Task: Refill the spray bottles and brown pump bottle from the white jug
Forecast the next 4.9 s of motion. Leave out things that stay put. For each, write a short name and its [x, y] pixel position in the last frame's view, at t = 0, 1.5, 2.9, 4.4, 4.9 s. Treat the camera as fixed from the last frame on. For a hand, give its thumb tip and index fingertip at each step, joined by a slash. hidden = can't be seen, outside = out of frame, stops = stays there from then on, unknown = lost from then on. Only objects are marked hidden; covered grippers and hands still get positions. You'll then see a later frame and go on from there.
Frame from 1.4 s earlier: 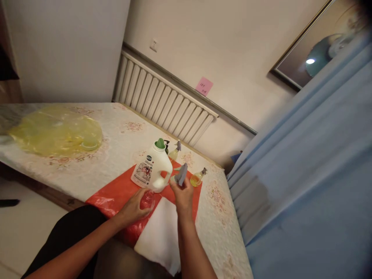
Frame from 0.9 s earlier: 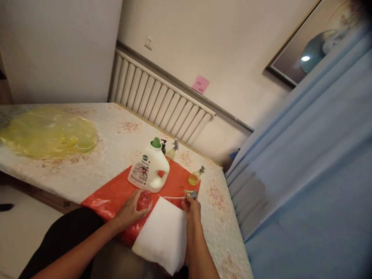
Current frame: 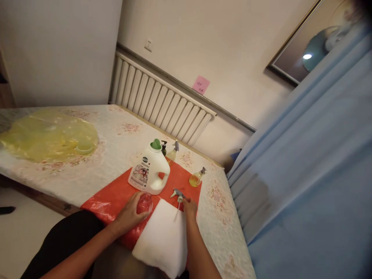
right hand: [186, 194]/[186, 194] [183, 222]/[179, 218] stops

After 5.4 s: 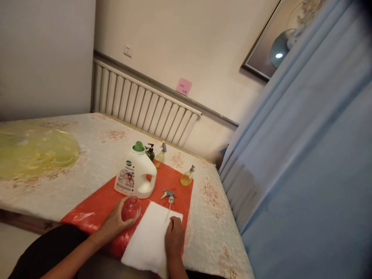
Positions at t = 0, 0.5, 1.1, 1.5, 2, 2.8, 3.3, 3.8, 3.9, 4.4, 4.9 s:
clear pink spray bottle: [131, 209] [131, 209] [131, 209] [132, 209] [141, 205] [138, 204] [139, 205] [139, 204] [139, 203] [139, 195] [141, 194]
white jug with green spout: [135, 173] [135, 173] [135, 173] [135, 173] [135, 173] [135, 173] [133, 172] [137, 152] [143, 150] [173, 192] [177, 209]
left hand: [134, 215]/[131, 197] [134, 215]/[131, 197] [133, 215]/[131, 196] [132, 216]/[134, 196] [137, 214]/[144, 193] [132, 215]/[142, 193] [133, 217]/[142, 194] [134, 215]/[143, 193] [134, 214]/[143, 192] [137, 204]/[142, 185] [139, 202]/[144, 185]
right hand: [174, 222]/[169, 219] [174, 222]/[169, 219] [174, 222]/[169, 219] [174, 222]/[170, 219] [172, 221]/[169, 220] [174, 195]/[176, 193] [141, 174]/[143, 172] [144, 154]/[148, 152] [151, 152]/[155, 151] [179, 181]/[183, 179] [180, 198]/[182, 188]

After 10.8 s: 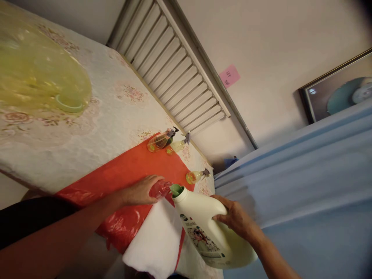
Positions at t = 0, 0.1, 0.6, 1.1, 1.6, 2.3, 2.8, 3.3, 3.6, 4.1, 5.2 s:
grey trigger spray head with tube: hidden hidden hidden hidden hidden hidden [179, 187] [179, 187] [178, 189] [202, 182] [182, 188]
white jug with green spout: [210, 229] [210, 229] [210, 229] [210, 229] [203, 231] [196, 175] [167, 157] [161, 156] stops
left hand: [162, 196]/[165, 179] [161, 197]/[165, 179] [161, 197]/[165, 179] [161, 198]/[165, 179] [160, 197]/[165, 178] [156, 200]/[163, 180] [158, 203]/[165, 183] [157, 204]/[166, 182] [153, 206]/[165, 182] [155, 205]/[166, 182] [159, 205]/[167, 183]
right hand: [213, 216]/[208, 201] [213, 216]/[208, 201] [214, 216]/[208, 201] [214, 217]/[208, 200] [210, 222]/[206, 208] [209, 180]/[209, 175] [179, 166]/[180, 160] [180, 177]/[183, 173] [178, 189]/[179, 193] [194, 181]/[194, 183] [171, 191]/[171, 186]

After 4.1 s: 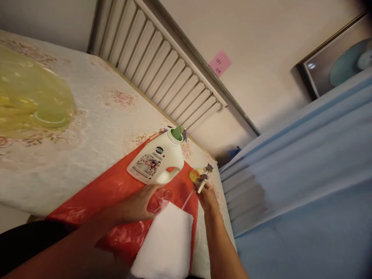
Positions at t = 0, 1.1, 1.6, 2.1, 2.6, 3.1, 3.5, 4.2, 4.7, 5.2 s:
grey trigger spray head with tube: [202, 181] [178, 193] [173, 196] [171, 193] [170, 195] [172, 191] [173, 191] [176, 192] [176, 191] [178, 190]
right hand: [196, 180]/[196, 182] [171, 195]/[171, 189] [169, 198]/[167, 193] [166, 196]/[169, 193] [166, 198]/[168, 189] [166, 198]/[169, 188] [164, 198]/[169, 189] [165, 196]/[169, 192] stops

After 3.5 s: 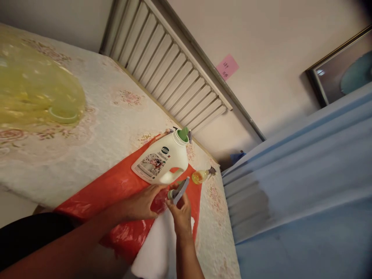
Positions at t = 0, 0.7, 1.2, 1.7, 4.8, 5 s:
clear pink spray bottle: [160, 201] [160, 202] [159, 201] [160, 200] [193, 164] [192, 166]
grey trigger spray head with tube: [178, 191] [180, 192] [179, 191] [180, 190] [205, 156] [205, 156]
left hand: [158, 213]/[170, 187] [157, 211]/[169, 188] [158, 210]/[168, 188] [161, 210]/[168, 186] [197, 169]/[196, 163] [189, 188]/[190, 185]
right hand: [167, 198]/[172, 189] [168, 196]/[172, 192] [168, 195]/[172, 192] [170, 194]/[172, 193] [194, 220]/[191, 219] [194, 219]/[191, 220]

